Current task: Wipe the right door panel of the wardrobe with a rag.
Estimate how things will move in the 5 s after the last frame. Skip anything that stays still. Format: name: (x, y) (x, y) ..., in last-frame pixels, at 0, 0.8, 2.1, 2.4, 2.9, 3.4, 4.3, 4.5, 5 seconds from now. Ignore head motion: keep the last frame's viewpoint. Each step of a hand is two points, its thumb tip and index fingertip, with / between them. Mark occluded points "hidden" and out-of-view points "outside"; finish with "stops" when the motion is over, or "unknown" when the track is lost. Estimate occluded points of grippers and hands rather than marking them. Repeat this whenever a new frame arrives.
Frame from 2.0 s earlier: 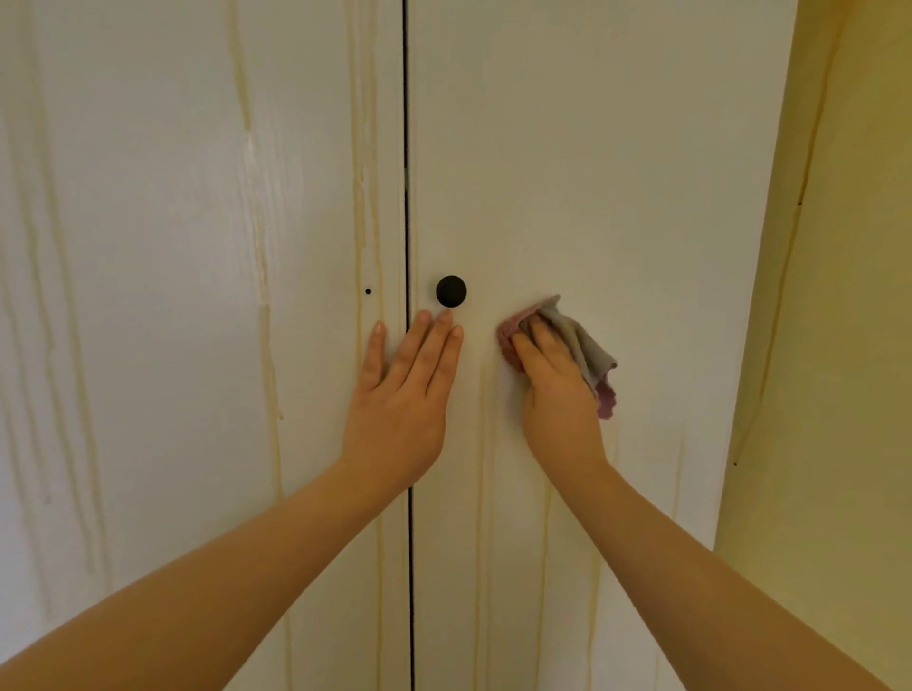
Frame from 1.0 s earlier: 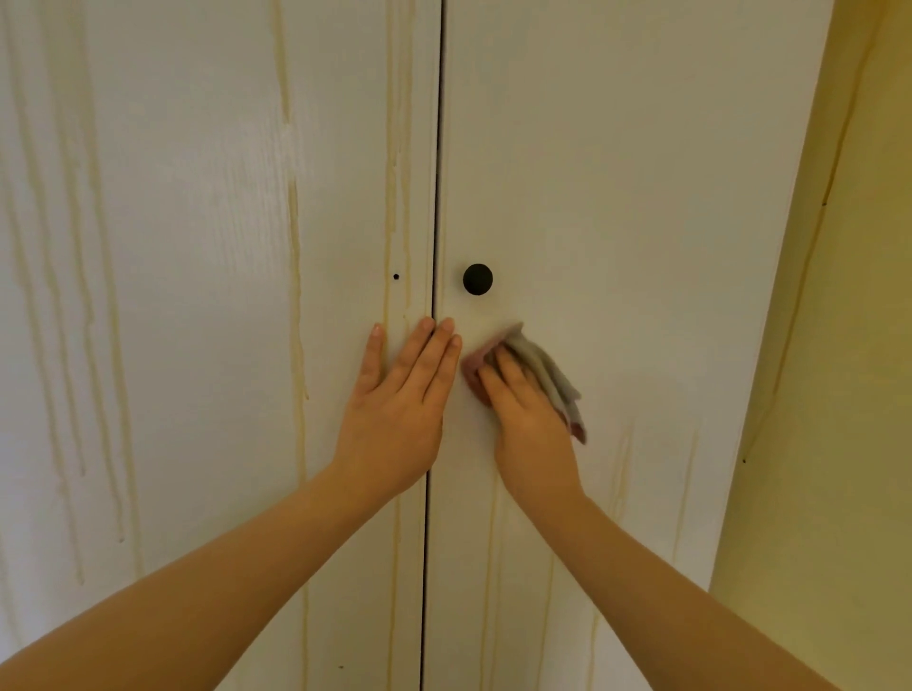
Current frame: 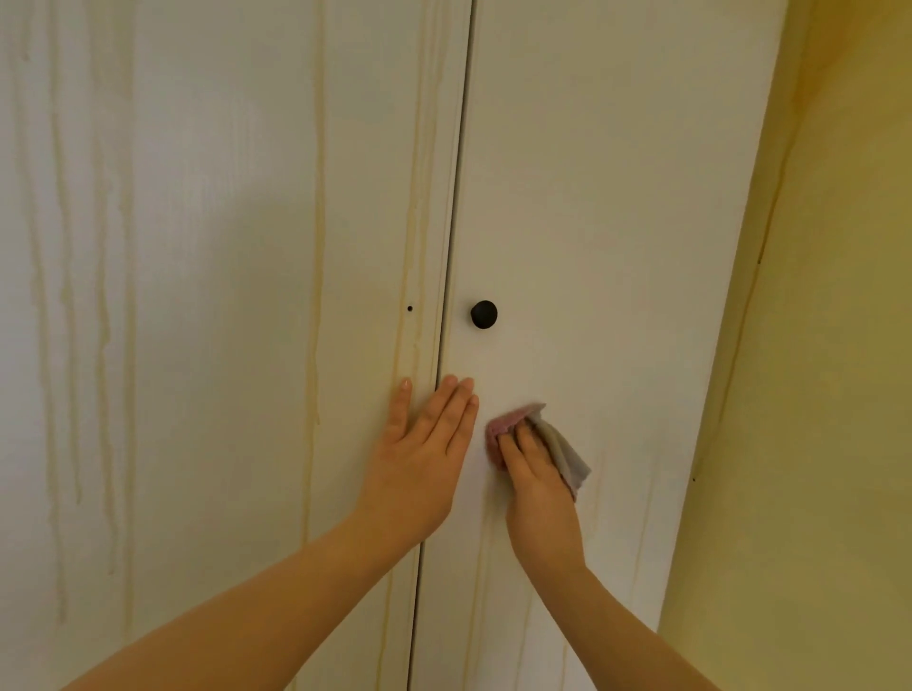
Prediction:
purple and grey rag: (539, 442) (522, 488) (635, 444) (662, 451) (669, 476) (648, 502) (522, 466) (517, 477) (487, 549)
left hand: (440, 440)/(463, 386) (458, 455)/(469, 401) (560, 495)/(570, 450) (577, 470)/(576, 426) (589, 480)/(579, 429) (573, 476)/(579, 424) (521, 516)/(536, 475) (496, 523)/(512, 463) (469, 584)/(496, 530)
right hand: (512, 474)/(511, 415) (494, 528)/(476, 475) (615, 460)/(611, 418) (636, 467)/(642, 424) (640, 490)/(644, 449) (654, 497)/(643, 456) (524, 484)/(529, 425) (558, 487)/(561, 429) (587, 548)/(590, 488)

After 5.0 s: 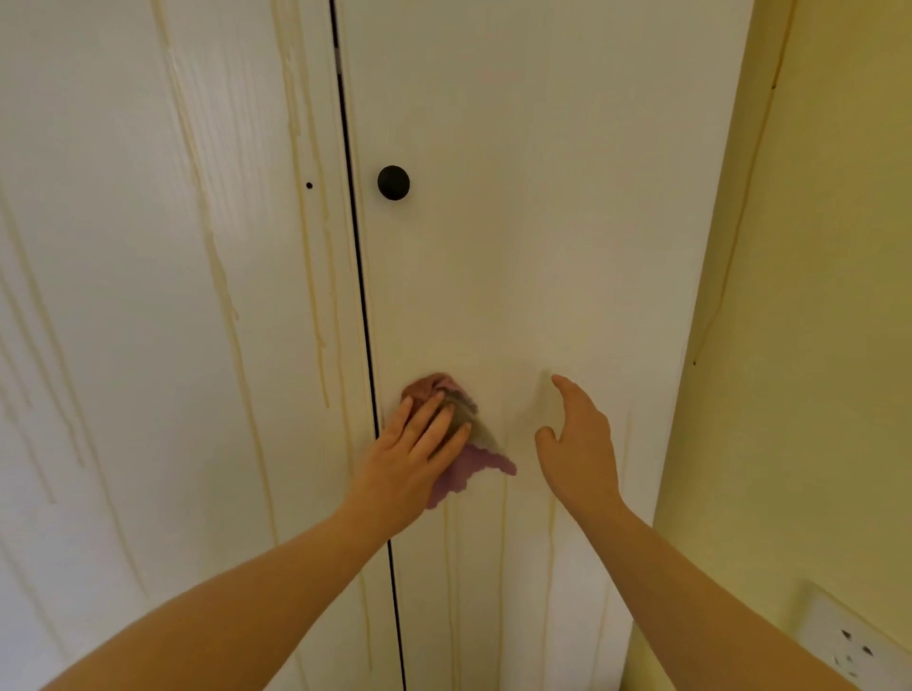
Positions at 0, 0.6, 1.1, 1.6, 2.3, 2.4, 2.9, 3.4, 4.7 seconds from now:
purple and grey rag: (450, 435) (444, 385) (468, 437) (479, 481) (500, 464) (502, 458) (553, 404) (561, 482) (596, 526)
left hand: (435, 467)/(458, 417) (435, 398)/(445, 355) (450, 455)/(471, 411) (468, 508)/(477, 463) (467, 477)/(500, 440) (473, 465)/(501, 428) (528, 423)/(542, 386) (511, 518)/(554, 460) (580, 547)/(614, 506)
right hand: (547, 428)/(554, 370) (552, 445)/(563, 393) (569, 458)/(568, 414) (573, 460)/(567, 420) (587, 473)/(578, 439) (589, 473)/(580, 440) (628, 500)/(619, 466) (651, 510)/(638, 478) (653, 553)/(638, 524)

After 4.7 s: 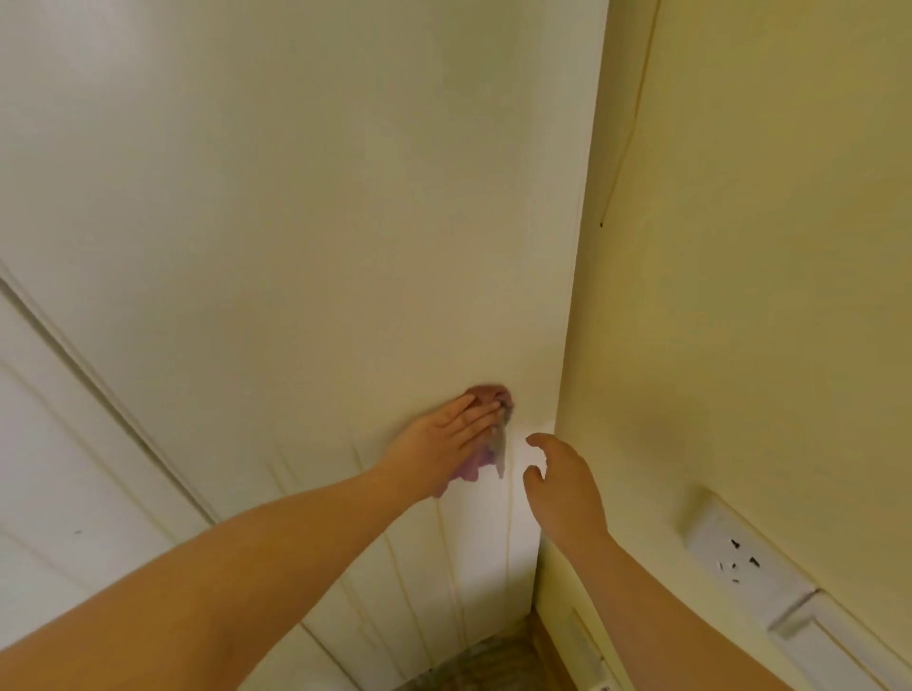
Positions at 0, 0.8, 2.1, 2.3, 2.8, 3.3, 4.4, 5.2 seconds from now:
purple and grey rag: (477, 436) (387, 475) (277, 521) (300, 493) (300, 505) (342, 552) (370, 534) (416, 533)
left hand: (458, 461)/(499, 412) (341, 521)/(391, 460) (255, 554)/(302, 509) (282, 533)/(318, 491) (320, 533)/(324, 495) (346, 564)/(368, 524) (373, 549)/(392, 507) (414, 542)/(444, 517)
right hand: (535, 463)/(525, 430) (460, 465)/(453, 435) (391, 532)/(388, 492) (412, 547)/(412, 507) (407, 538)/(412, 496) (425, 543)/(428, 502) (454, 564)/(453, 526) (496, 574)/(497, 534)

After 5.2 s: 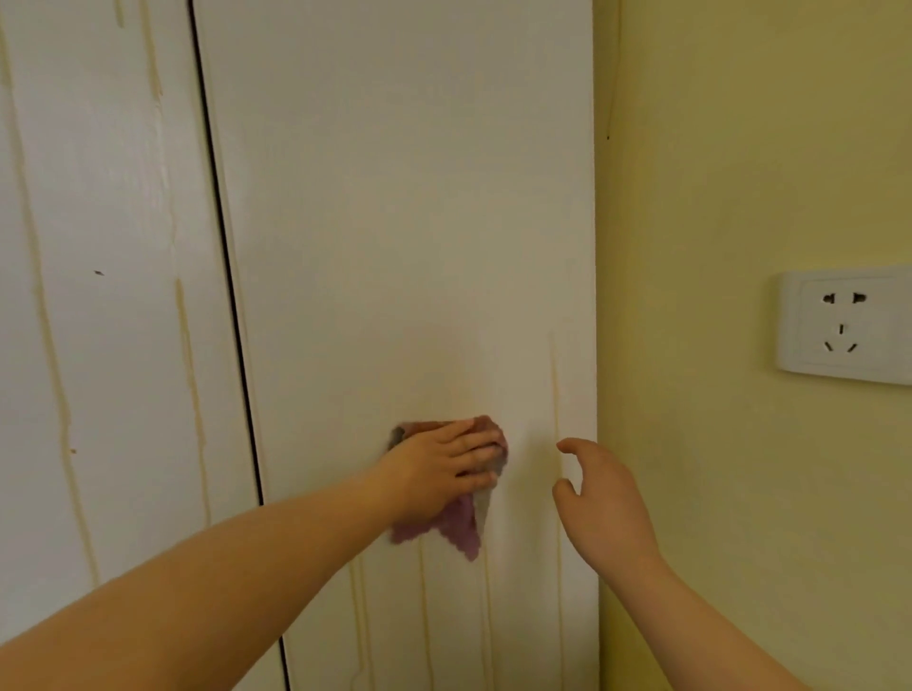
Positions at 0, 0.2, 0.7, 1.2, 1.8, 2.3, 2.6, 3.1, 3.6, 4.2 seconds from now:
purple and grey rag: (450, 482) (467, 365) (525, 382) (544, 457) (511, 473) (488, 509) (508, 523) (543, 502) (509, 536) (430, 550)
left hand: (449, 486)/(485, 464) (435, 405)/(461, 345) (529, 414)/(557, 342) (534, 486)/(574, 416) (514, 495)/(508, 457) (481, 538)/(483, 491) (491, 559)/(503, 506) (538, 538)/(533, 494) (494, 563)/(490, 523) (412, 577)/(431, 520)
right hand: (565, 472)/(559, 429) (578, 482)/(573, 441) (609, 482)/(599, 443) (623, 508)/(612, 471) (619, 533)/(610, 496) (598, 573)/(599, 536) (608, 586)/(609, 545) (610, 585)/(611, 544) (595, 594)/(591, 551) (551, 596)/(545, 551)

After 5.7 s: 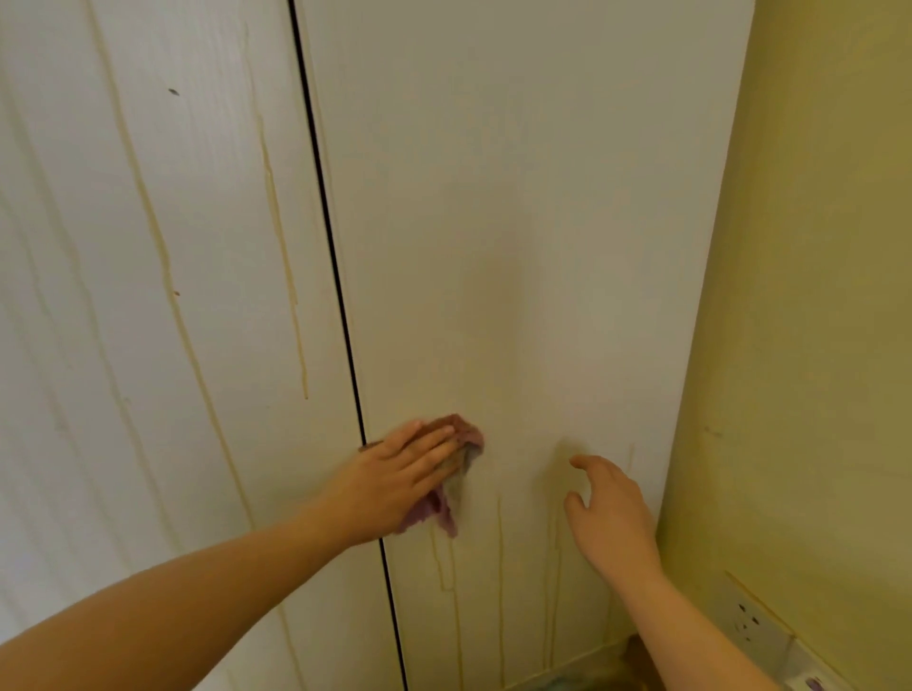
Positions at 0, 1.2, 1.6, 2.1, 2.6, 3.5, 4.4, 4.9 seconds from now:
purple and grey rag: (433, 470) (457, 447) (484, 425) (557, 434) (564, 472) (605, 501) (489, 558) (444, 561)
left hand: (414, 496)/(430, 448) (463, 458)/(468, 425) (490, 430)/(498, 401) (555, 444)/(573, 417) (559, 480)/(561, 470) (588, 530)/(579, 514) (474, 573)/(476, 567) (430, 567)/(442, 562)
right hand: (573, 487)/(570, 447) (581, 491)/(578, 454) (597, 487)/(597, 451) (624, 485)/(629, 453) (649, 485)/(654, 458) (672, 486)/(677, 466) (652, 497)/(657, 474) (621, 494)/(622, 469)

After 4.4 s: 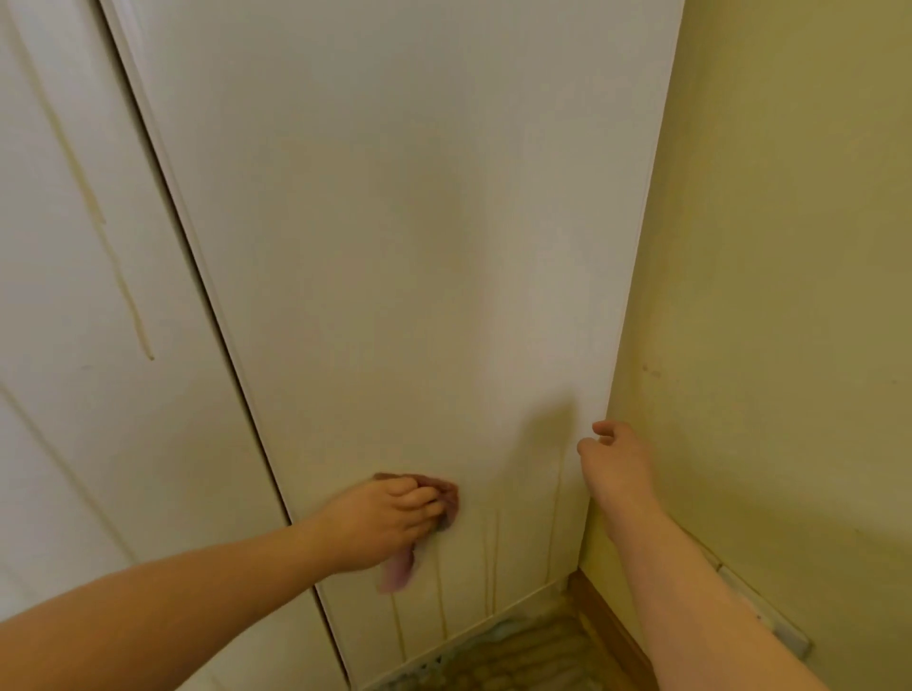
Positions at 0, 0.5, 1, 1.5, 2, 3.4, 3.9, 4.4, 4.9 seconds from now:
purple and grey rag: (418, 520) (366, 530) (382, 475) (377, 468) (441, 459) (533, 494) (506, 542) (496, 554) (503, 566)
left hand: (400, 538)/(404, 531) (347, 539)/(364, 530) (368, 488)/(401, 450) (355, 486)/(362, 430) (403, 504)/(422, 462) (481, 508)/(498, 467) (463, 558)/(473, 534) (469, 575)/(474, 556) (479, 585)/(487, 574)
right hand: (588, 442)/(593, 418) (555, 442)/(557, 415) (488, 464)/(479, 448) (365, 457)/(384, 463) (440, 464)/(456, 456) (525, 481)/(516, 480) (512, 544)/(514, 539) (495, 563)/(484, 554) (505, 561)/(497, 553)

